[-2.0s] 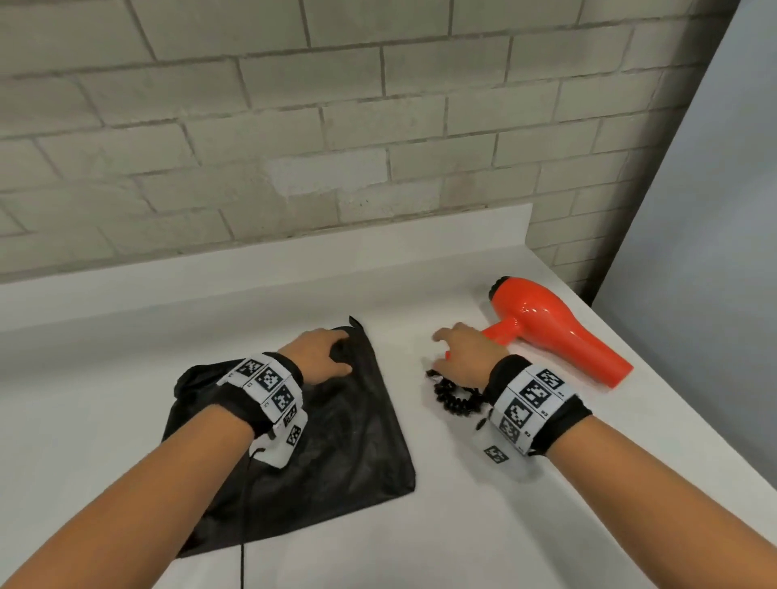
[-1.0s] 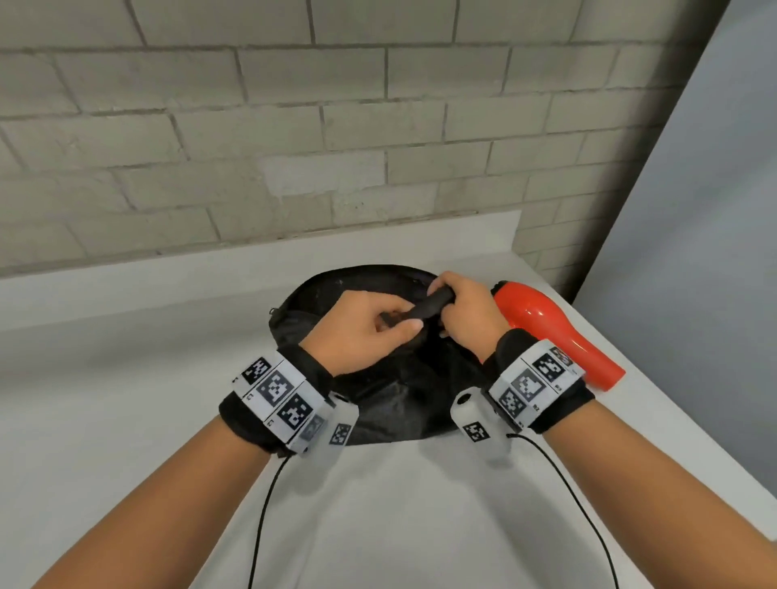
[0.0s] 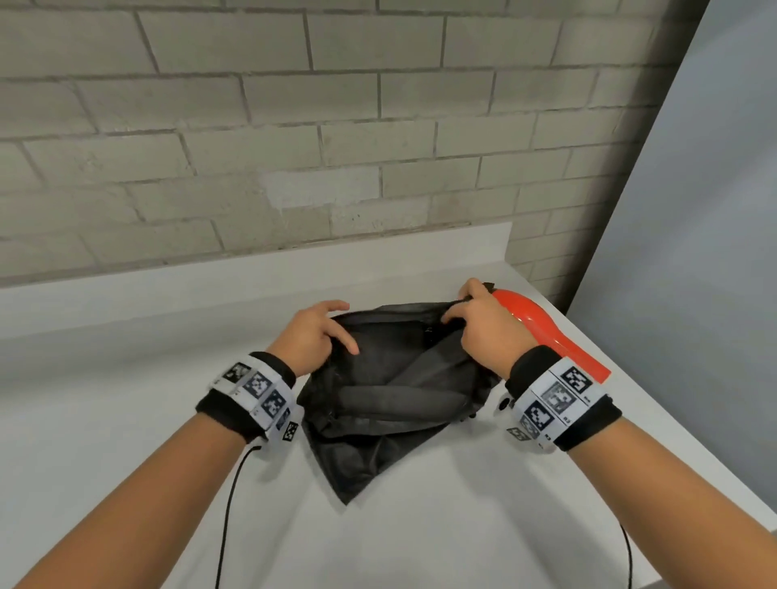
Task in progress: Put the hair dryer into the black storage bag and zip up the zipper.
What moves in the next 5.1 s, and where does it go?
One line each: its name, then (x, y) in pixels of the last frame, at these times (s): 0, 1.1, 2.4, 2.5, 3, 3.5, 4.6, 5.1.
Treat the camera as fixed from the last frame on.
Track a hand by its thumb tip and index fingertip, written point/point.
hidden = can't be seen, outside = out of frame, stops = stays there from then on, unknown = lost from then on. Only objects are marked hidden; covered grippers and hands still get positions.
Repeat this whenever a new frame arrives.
black zippered storage bag: (395, 389) (373, 355) (365, 382) (363, 384) (355, 387) (363, 387) (365, 360) (400, 382)
red hair dryer: (535, 323) (535, 323) (535, 323) (535, 323) (535, 323) (530, 328) (558, 270) (530, 252)
left hand: (314, 336)/(357, 350) (325, 377)/(308, 327) (336, 377)/(344, 361) (337, 402)/(345, 370) (325, 429)/(336, 372) (321, 419)/(314, 375) (310, 398)/(321, 342) (322, 384)/(361, 374)
right hand: (472, 326)/(443, 320) (449, 353)/(413, 331) (383, 367)/(374, 366) (391, 385)/(365, 367) (383, 384)/(361, 355) (470, 356)/(477, 338) (477, 303)/(487, 283) (438, 300)/(453, 274)

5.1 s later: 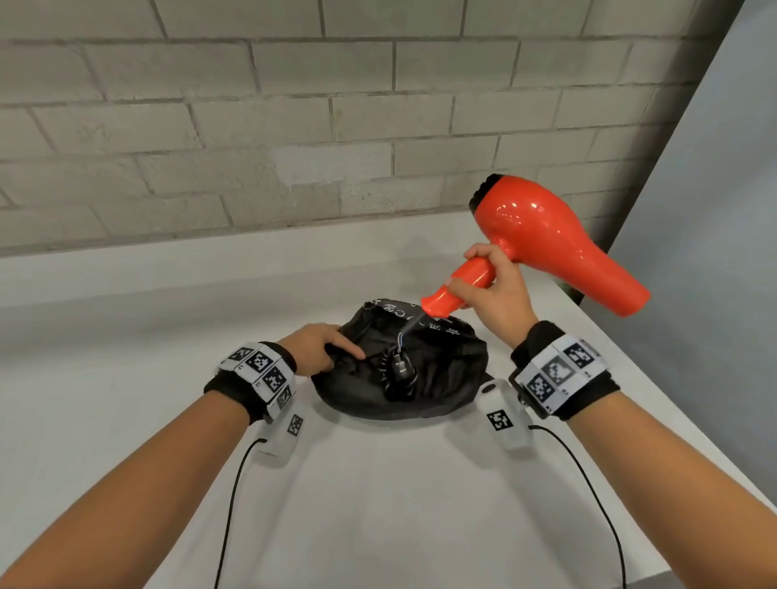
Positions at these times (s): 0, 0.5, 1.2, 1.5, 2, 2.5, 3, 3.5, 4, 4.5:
black zippered storage bag: (403, 364) (402, 358) (415, 361) (421, 361) (422, 369) (446, 338) (427, 338) (437, 305) (425, 308) (434, 309)
red hair dryer: (544, 236) (501, 242) (409, 290) (413, 288) (418, 289) (421, 289) (377, 264) (350, 259) (353, 261) hidden
left hand: (325, 363)/(365, 355) (333, 339)/(355, 298) (341, 300)/(370, 258) (351, 289)/(379, 257) (353, 286)/(368, 245) (400, 265)/(402, 219) (399, 280)/(387, 249) (373, 278)/(356, 249) (369, 284)/(359, 245) (335, 246)/(344, 246)
right hand: (445, 283)/(461, 256) (452, 324)/(440, 305) (447, 360)/(408, 357) (436, 361)/(405, 353) (436, 357)/(420, 352) (452, 356)/(427, 345) (457, 352)/(449, 333) (501, 269)/(531, 277) (518, 252)/(521, 255) (536, 237)/(530, 228)

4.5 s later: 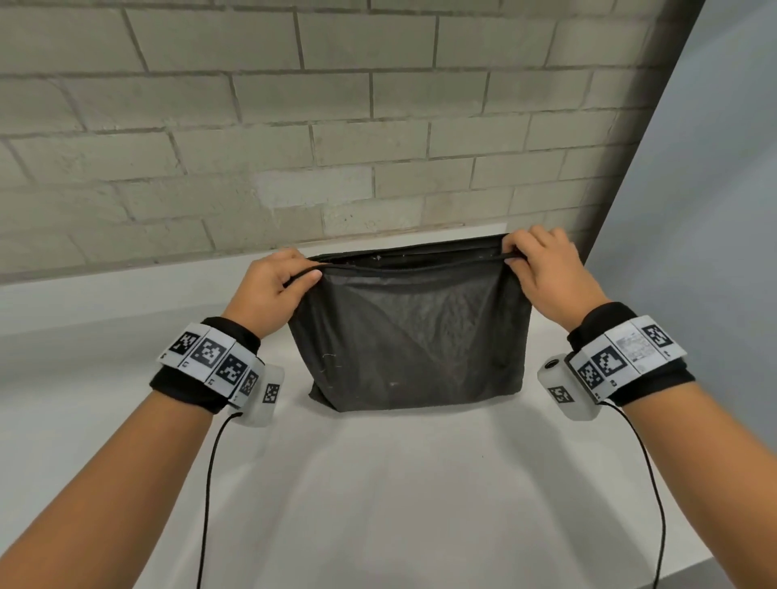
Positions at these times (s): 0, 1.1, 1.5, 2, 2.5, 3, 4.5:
black zippered storage bag: (415, 328) (399, 345) (385, 353) (368, 371) (369, 380) (367, 378) (403, 350)
left hand: (316, 270)/(325, 269) (328, 281)/(345, 280) (310, 301)/(303, 277) (312, 312)/(314, 299) (327, 315)/(322, 310) (328, 307)/(327, 303) (348, 287)/(349, 291)
right hand: (510, 256)/(504, 247) (430, 283)/(402, 257) (360, 288)/(347, 275) (335, 290)/(324, 291) (313, 309)/(314, 307) (336, 282)/(338, 282) (460, 265)/(452, 277)

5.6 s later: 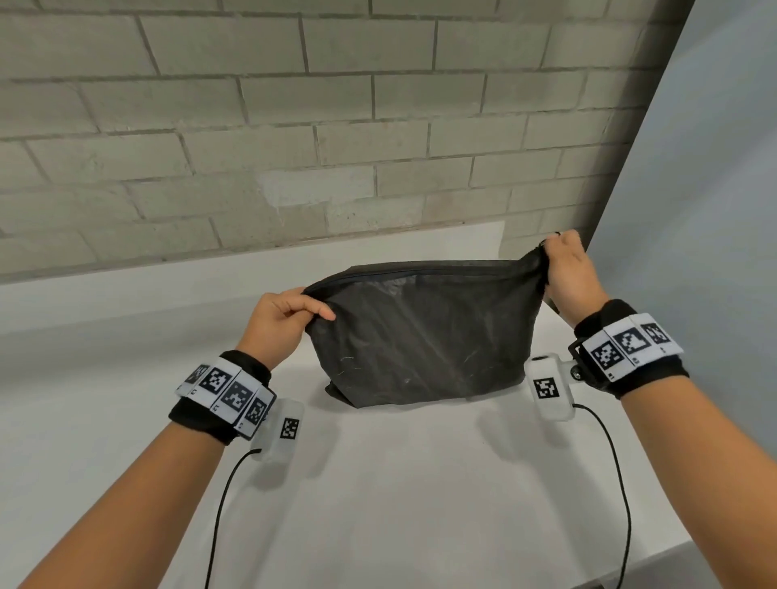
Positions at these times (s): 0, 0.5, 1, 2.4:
black zippered storage bag: (427, 332) (427, 339) (454, 312) (461, 288)
left hand: (310, 313)/(337, 322) (335, 339)/(356, 341) (363, 315)/(379, 303) (393, 271)/(396, 260)
right hand: (542, 241)/(550, 250) (545, 302)/(519, 320) (569, 259)/(541, 264) (500, 248)/(494, 244)

